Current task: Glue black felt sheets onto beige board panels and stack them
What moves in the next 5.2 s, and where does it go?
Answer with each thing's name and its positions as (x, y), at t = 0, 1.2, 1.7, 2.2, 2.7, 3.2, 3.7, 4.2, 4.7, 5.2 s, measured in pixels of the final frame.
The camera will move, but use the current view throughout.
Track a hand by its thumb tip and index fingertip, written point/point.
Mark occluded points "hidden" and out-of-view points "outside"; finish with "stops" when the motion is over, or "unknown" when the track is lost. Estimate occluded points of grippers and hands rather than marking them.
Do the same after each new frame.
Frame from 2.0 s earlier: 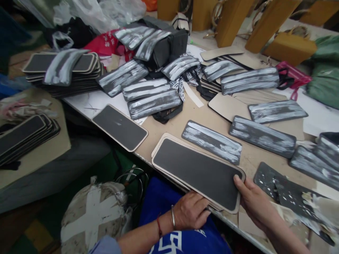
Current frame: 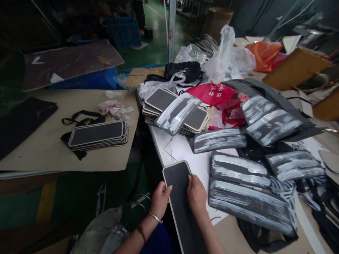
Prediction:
beige panel with smudged black felt: (183, 205) (182, 199) (184, 204) (189, 214) (194, 218) (201, 215) (202, 216) (205, 211) (202, 209) (206, 213)
left hand: (173, 185)/(170, 190) (168, 182)/(169, 191) (172, 184)/(170, 194) (176, 184)/(177, 184) (175, 180)/(175, 181) (176, 189)/(169, 196) (192, 194)/(196, 178) (190, 188)/(194, 173) (184, 184)/(188, 171) (191, 192)/(196, 177)
right hand: (190, 176)/(189, 181) (189, 172)/(189, 178) (187, 171)/(188, 176) (189, 172)/(188, 178) (213, 223)/(213, 228) (204, 234)/(211, 221) (195, 223)/(208, 211) (197, 223)/(212, 211) stops

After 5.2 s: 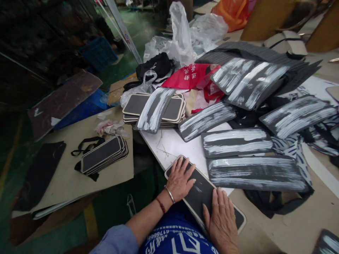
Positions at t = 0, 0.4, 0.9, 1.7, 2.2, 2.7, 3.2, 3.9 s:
beige panel with smudged black felt: (204, 195) (201, 193) (202, 195) (200, 196) (199, 194) (199, 196) (193, 189) (197, 194)
left hand: (191, 179)/(192, 164) (179, 174)/(174, 163) (170, 170)/(172, 174) (172, 175)/(171, 179) (172, 178)/(170, 181) (171, 178)/(170, 182) (172, 175)/(169, 166) (186, 180)/(184, 164)
right hand: (204, 206)/(215, 191) (203, 206)/(215, 192) (203, 205)/(214, 191) (203, 206)/(213, 191) (202, 207)/(211, 192) (202, 208)/(209, 192) (199, 204)/(205, 189) (206, 211)/(220, 198)

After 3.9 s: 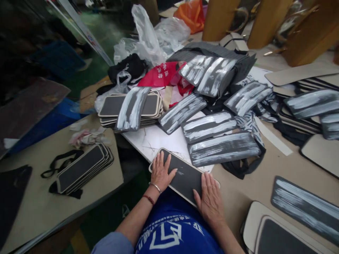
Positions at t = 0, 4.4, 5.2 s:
beige panel with smudged black felt: (184, 178) (203, 210) (203, 210)
beige panel with black felt: (283, 238) (190, 182) (187, 177)
left hand: (174, 169)/(170, 155) (150, 158)/(150, 159) (276, 196)/(268, 190)
right hand: (194, 190)/(202, 175) (230, 199)/(230, 199) outside

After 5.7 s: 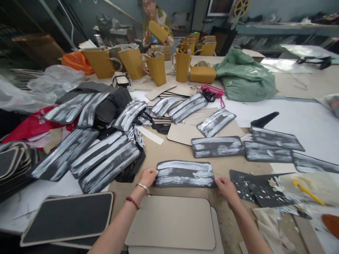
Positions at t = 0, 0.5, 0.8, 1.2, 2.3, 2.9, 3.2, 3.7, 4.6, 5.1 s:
black felt sheet with glued side: (185, 174) (184, 174) (182, 175) (178, 192) (170, 220) (173, 219) (174, 219) (171, 218) (169, 220) (169, 220)
left hand: (158, 172)/(157, 175) (158, 168)/(154, 168) (153, 168)/(152, 166) (131, 180)/(134, 170) (133, 216)/(128, 224) (133, 216)/(128, 225) (131, 217)/(127, 219) (131, 219)/(128, 217) (130, 217)/(127, 214) (132, 217)/(129, 212)
right hand: (216, 178)/(217, 183) (213, 177)/(213, 174) (214, 177)/(211, 174) (217, 181)/(217, 176) (208, 215)/(211, 212) (208, 212)/(211, 207) (207, 210)/(212, 207) (207, 212)/(211, 209) (207, 219)/(212, 224) (206, 220)/(211, 227)

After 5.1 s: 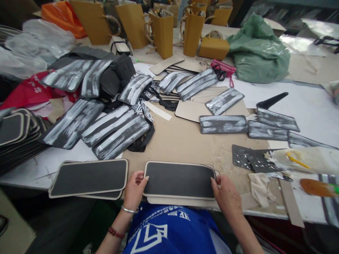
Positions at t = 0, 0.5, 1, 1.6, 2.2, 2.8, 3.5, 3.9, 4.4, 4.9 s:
black felt sheet with glued side: (180, 180) (182, 182) (185, 184) (195, 184) (103, 99) (179, 138) (183, 143) stops
beige board panel: (180, 181) (182, 184) (185, 186) (197, 187) (90, 97) (180, 138) (183, 142) stops
left hand: (149, 176)/(145, 174) (149, 177)/(146, 174) (194, 177)/(198, 164) (199, 174)/(197, 177) (77, 103)/(63, 76) (164, 131)/(160, 129) (168, 144)/(165, 145) (168, 143)/(165, 144) (168, 142)/(165, 145) (162, 144)/(159, 146)
right hand: (212, 179)/(216, 184) (213, 179)/(211, 178) (215, 183)/(214, 181) (219, 177)/(208, 177) (204, 180)/(202, 174) (205, 144)/(201, 146) (205, 141)/(205, 144) stops

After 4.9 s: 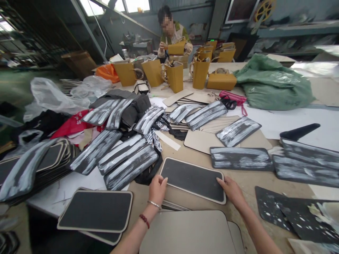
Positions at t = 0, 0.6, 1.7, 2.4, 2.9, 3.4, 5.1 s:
left hand: (168, 179)/(165, 182) (165, 169)/(164, 169) (165, 165)/(165, 166) (178, 170)/(178, 161) (179, 173)/(178, 162) (180, 173)/(178, 161) (165, 173)/(163, 176)
right hand: (218, 178)/(219, 184) (217, 179)/(218, 182) (218, 178)/(219, 183) (218, 178)/(219, 182) (181, 181)/(182, 166) (205, 186)/(202, 171) (208, 185)/(207, 173)

